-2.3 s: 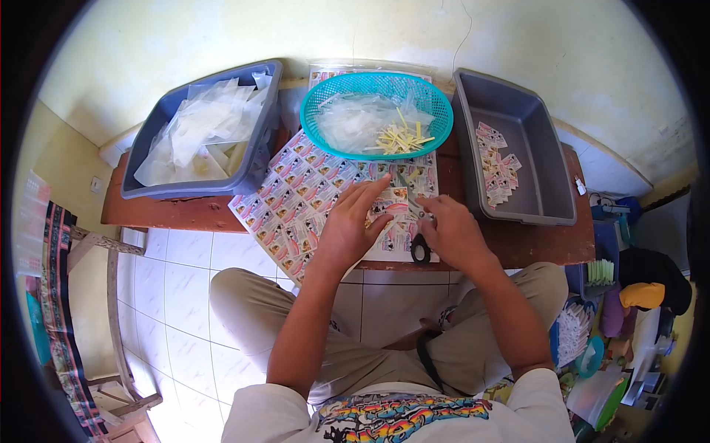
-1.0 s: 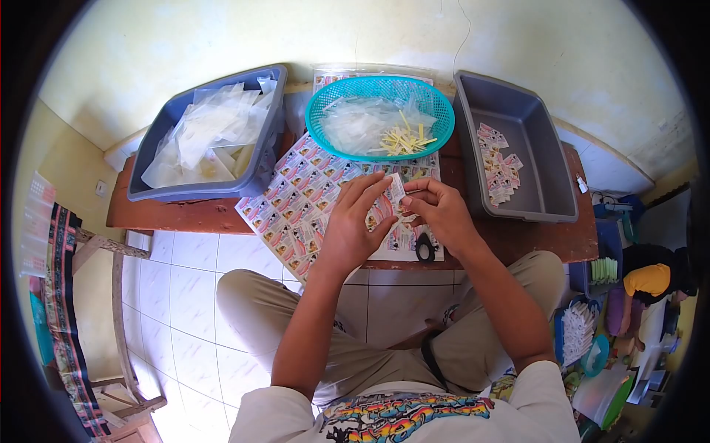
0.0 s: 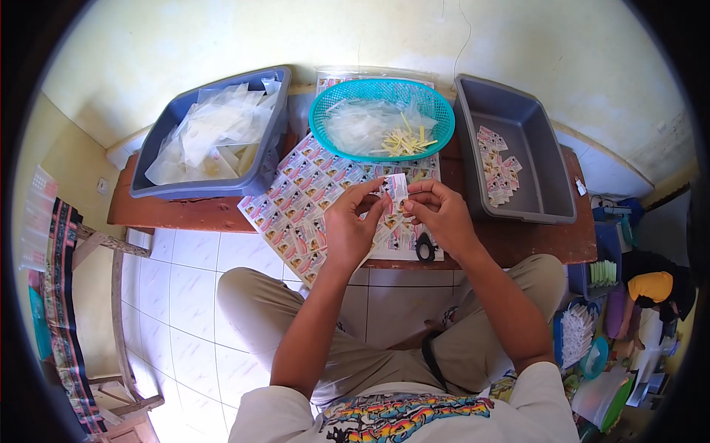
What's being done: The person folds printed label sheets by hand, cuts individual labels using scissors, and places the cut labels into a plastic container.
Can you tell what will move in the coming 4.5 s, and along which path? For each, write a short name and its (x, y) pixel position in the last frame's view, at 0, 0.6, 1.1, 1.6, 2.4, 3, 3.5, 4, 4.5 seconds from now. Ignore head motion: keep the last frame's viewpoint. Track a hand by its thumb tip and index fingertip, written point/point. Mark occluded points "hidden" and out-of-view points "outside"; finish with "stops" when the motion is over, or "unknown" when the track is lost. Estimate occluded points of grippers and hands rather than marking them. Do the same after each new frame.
black-handled scissors: (425, 234) (425, 234) (428, 218) (430, 225) (417, 221) stops
small printed label stack: (396, 192) (391, 196) (393, 194) (386, 185) (382, 176) (386, 179) stops
left hand: (386, 202)/(381, 180) (381, 205)/(376, 184) (383, 203)/(377, 183) (380, 195)/(369, 175) (376, 188)/(365, 168) (382, 191)/(369, 170) stops
right hand: (406, 203)/(406, 191) (431, 236)/(438, 208) (432, 247)/(433, 211) (439, 253)/(434, 216) (413, 261)/(414, 205) (413, 260)/(414, 203) stops

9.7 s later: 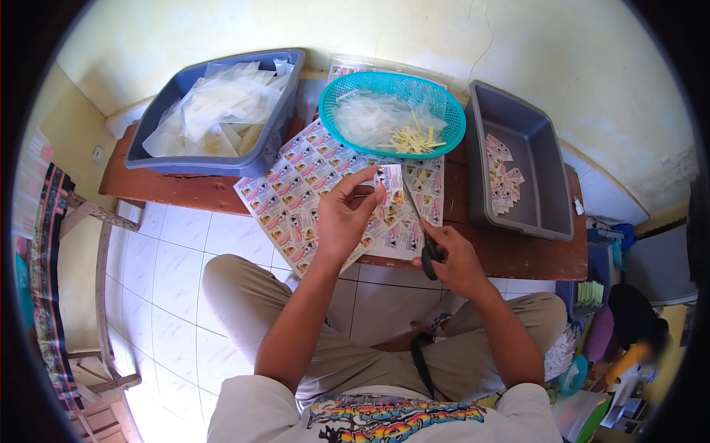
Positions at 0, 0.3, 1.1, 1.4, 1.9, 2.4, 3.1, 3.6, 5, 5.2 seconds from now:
small printed label stack: (389, 184) (397, 184) (397, 187) (400, 191) (413, 205) (421, 197) (436, 197) (504, 177) (519, 176) (522, 174)
left hand: (383, 196)/(375, 171) (388, 194)/(382, 169) (388, 195)/(383, 169) (389, 196)/(387, 170) (395, 205)/(406, 187) (409, 220)/(411, 181) (421, 213)/(429, 178) (492, 186)/(506, 156) (510, 185)/(517, 163) (511, 179)/(518, 160)
right hand: (416, 264)/(422, 221) (431, 252)/(428, 216) (425, 249)/(423, 216) (428, 222)/(429, 195) (422, 207)/(422, 188) (436, 198)/(438, 179) (453, 202)/(453, 188) (516, 180)/(514, 169) (526, 179)/(528, 171) (528, 176)/(529, 168)

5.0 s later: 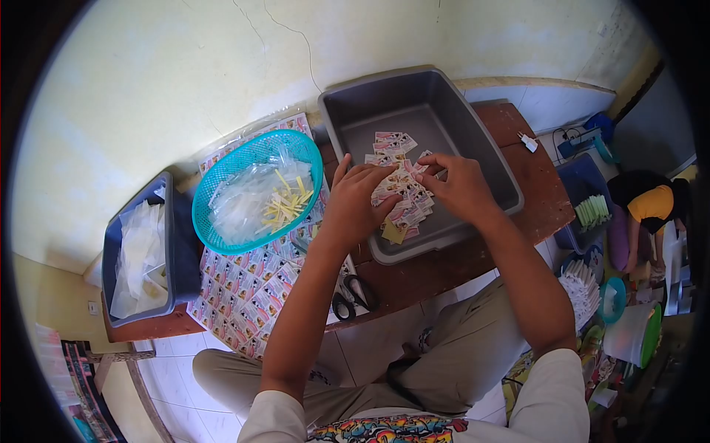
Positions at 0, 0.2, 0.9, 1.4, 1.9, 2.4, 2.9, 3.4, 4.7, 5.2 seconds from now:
black-handled scissors: (344, 288) (344, 288) (344, 288) (344, 288) (344, 288) (344, 288) (344, 288) (344, 288) (331, 271) (334, 287)
left hand: (398, 200)/(395, 169) (393, 196)/(389, 168) (270, 274)/(255, 252) (268, 303)/(251, 282) (284, 308)/(263, 281) (281, 314)/(261, 288) (276, 318)/(253, 290) (280, 318)/(257, 293) (290, 320)/(266, 296) (274, 314)/(248, 292)
right hand: (419, 178)/(422, 163) (416, 176)/(417, 161) (295, 265)/(283, 240) (275, 294)/(264, 274) (294, 293)/(278, 266) (292, 303)/(274, 274) (290, 305)/(268, 278) (296, 309)/(275, 280) (345, 306)/(330, 273) (350, 326)/(334, 285)

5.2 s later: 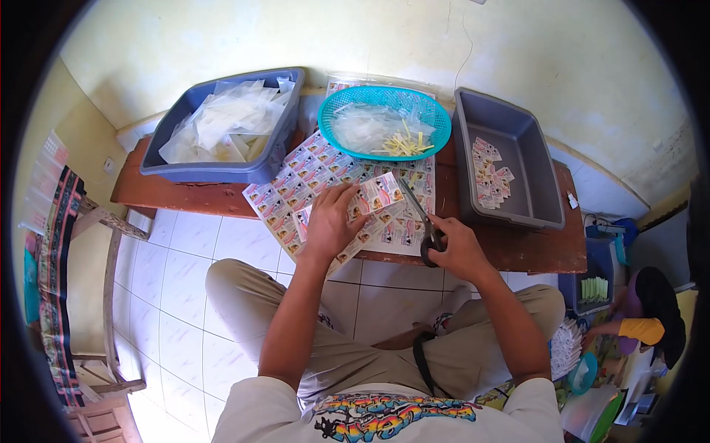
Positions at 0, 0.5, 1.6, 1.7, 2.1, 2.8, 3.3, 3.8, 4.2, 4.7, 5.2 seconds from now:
black-handled scissors: (424, 219) (421, 234) (409, 230) stops
left hand: (364, 217)/(357, 186) (369, 210)/(361, 179) (376, 214)/(371, 183) stops
right hand: (429, 252)/(430, 215) (411, 263)/(418, 219) (402, 250)/(405, 209) stops

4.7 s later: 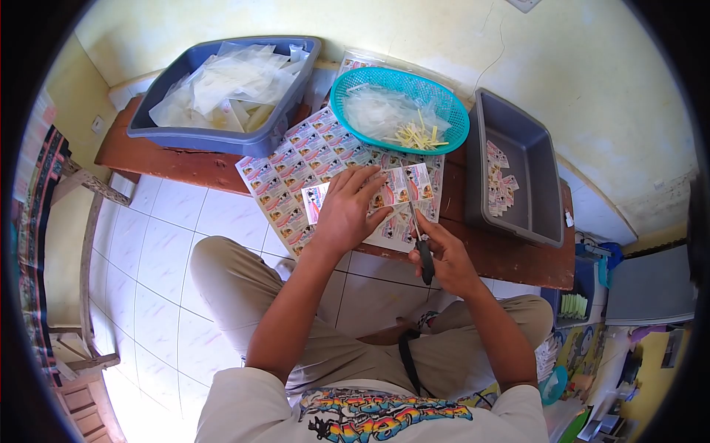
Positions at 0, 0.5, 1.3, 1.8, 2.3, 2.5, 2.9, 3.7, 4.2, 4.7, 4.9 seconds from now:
black-handled scissors: (417, 230) (418, 229) (419, 227) (419, 226) (419, 226) (419, 226) (416, 222) (398, 205) stops
long printed label strip: (368, 193) (369, 193) (369, 194) (369, 194) (369, 195) (369, 196) (360, 197) (350, 204) stops
right hand: (408, 255)/(415, 210) (409, 254)/(415, 210) (409, 252)/(416, 209) (409, 251)/(417, 208) (409, 253)/(416, 208) (408, 253)/(416, 208) (408, 250)/(414, 209) (404, 241)/(402, 203) (400, 241)/(396, 206) stops

